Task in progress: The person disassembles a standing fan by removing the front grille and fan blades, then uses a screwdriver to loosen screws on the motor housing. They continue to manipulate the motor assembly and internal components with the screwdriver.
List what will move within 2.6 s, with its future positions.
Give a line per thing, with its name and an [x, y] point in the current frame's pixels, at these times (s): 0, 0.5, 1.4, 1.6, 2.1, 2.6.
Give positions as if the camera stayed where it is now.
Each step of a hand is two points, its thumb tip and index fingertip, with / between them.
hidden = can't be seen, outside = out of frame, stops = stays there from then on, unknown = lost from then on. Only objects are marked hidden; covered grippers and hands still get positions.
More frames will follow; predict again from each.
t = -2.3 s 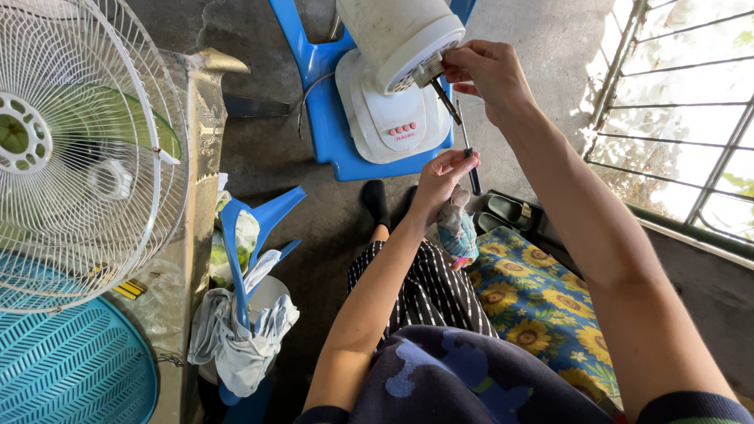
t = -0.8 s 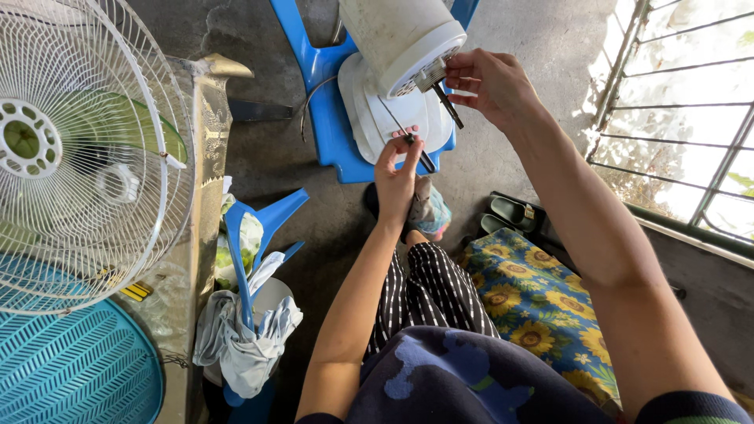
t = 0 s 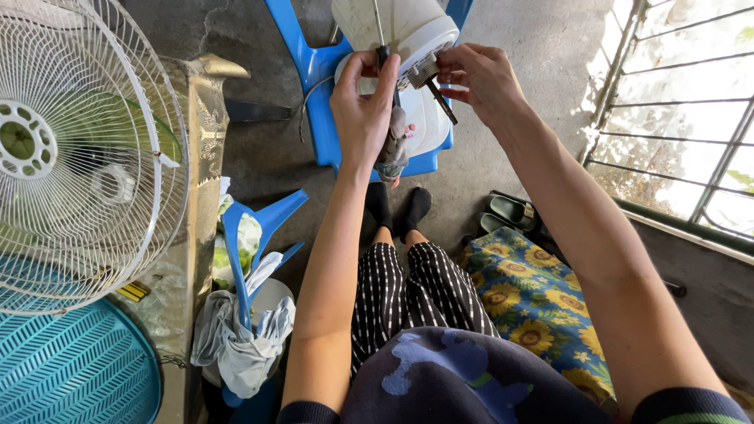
black-handled screwdriver: [383, 55] [387, 57] [201, 271] [153, 317] [123, 337] [158, 278]
crumpled grey and teal rag: [394, 147] [398, 148] [260, 318] [223, 348] [202, 361] [263, 309]
left hand: [393, 59]/[388, 63] [397, 63]/[391, 65] [214, 278]/[212, 266] [164, 321]/[164, 309] [133, 341]/[135, 330] [166, 286]/[171, 272]
right hand: [447, 55]/[443, 66] [458, 62]/[456, 70] [255, 216]/[257, 211] [194, 249]/[196, 245] [144, 257]/[143, 257] [259, 250]/[250, 248]

